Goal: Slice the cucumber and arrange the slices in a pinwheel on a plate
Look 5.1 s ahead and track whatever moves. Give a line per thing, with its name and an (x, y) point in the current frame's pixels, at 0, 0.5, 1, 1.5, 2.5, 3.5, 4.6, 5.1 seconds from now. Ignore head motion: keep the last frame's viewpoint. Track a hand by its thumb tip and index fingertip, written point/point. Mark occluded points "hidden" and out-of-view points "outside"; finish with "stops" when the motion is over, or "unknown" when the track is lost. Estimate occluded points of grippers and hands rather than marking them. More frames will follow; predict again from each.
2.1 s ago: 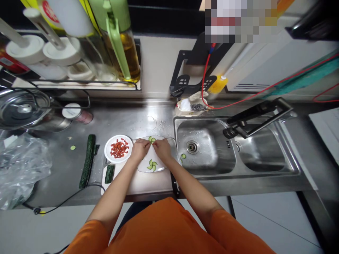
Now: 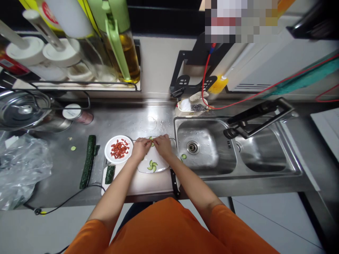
left hand: (151, 142)/(152, 141) (145, 143)/(146, 142) (115, 151)/(115, 149) (120, 154)/(121, 154) (128, 156)/(129, 156) (164, 151)/(165, 152) stops
right hand: (154, 141)/(153, 141) (154, 141)/(153, 142) (155, 151)/(154, 149) (151, 163)/(150, 163) (150, 162)/(149, 160) (168, 152)/(167, 154) stops

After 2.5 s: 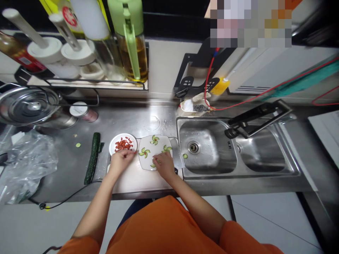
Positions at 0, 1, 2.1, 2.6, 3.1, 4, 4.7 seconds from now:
left hand: (133, 154)/(133, 153) (167, 150)/(168, 151) (166, 150)/(167, 150) (167, 150)/(168, 149) (166, 150)/(168, 150) (162, 151)/(164, 150) (122, 146)/(121, 144)
right hand: (154, 159)/(153, 158) (171, 151)/(170, 152) (170, 150)/(169, 152) (172, 151)/(170, 152) (172, 151)/(170, 152) (172, 152)/(170, 152) (160, 162)/(159, 164)

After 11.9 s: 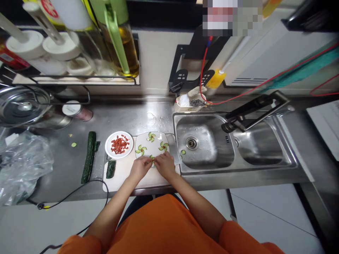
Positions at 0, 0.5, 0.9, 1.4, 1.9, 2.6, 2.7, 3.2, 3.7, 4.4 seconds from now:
left hand: (151, 162)/(152, 161) (151, 161)/(152, 161) (151, 162)/(152, 161) (151, 162)/(152, 161) (151, 161)/(152, 161) (136, 162)/(135, 160) (135, 163)/(133, 159) (140, 163)/(139, 159) stops
right hand: (155, 160)/(155, 162) (155, 160)/(156, 162) (154, 161)/(155, 162) (155, 160)/(156, 163) (155, 161)/(156, 161) (170, 157)/(167, 155) (173, 158)/(169, 153) (172, 158)/(167, 155) (173, 158)/(166, 154) (169, 157)/(169, 155)

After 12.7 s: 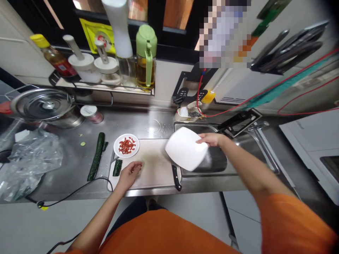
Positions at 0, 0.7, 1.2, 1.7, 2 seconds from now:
empty white square plate: (186, 149) (155, 127) stops
short cucumber piece: (118, 168) (118, 168) (118, 165) (119, 163) (152, 162)
black-handled cleaver: (175, 173) (175, 173) (175, 173) (175, 173) (174, 157)
left hand: (140, 166)/(141, 164) (137, 162)/(138, 162) (124, 154)/(124, 154) (123, 164)/(117, 162) (154, 164)/(153, 161)
right hand: (196, 142)/(192, 140) (163, 130)/(164, 128) (161, 133)/(165, 132) (168, 161)/(172, 156) (174, 168)/(175, 161)

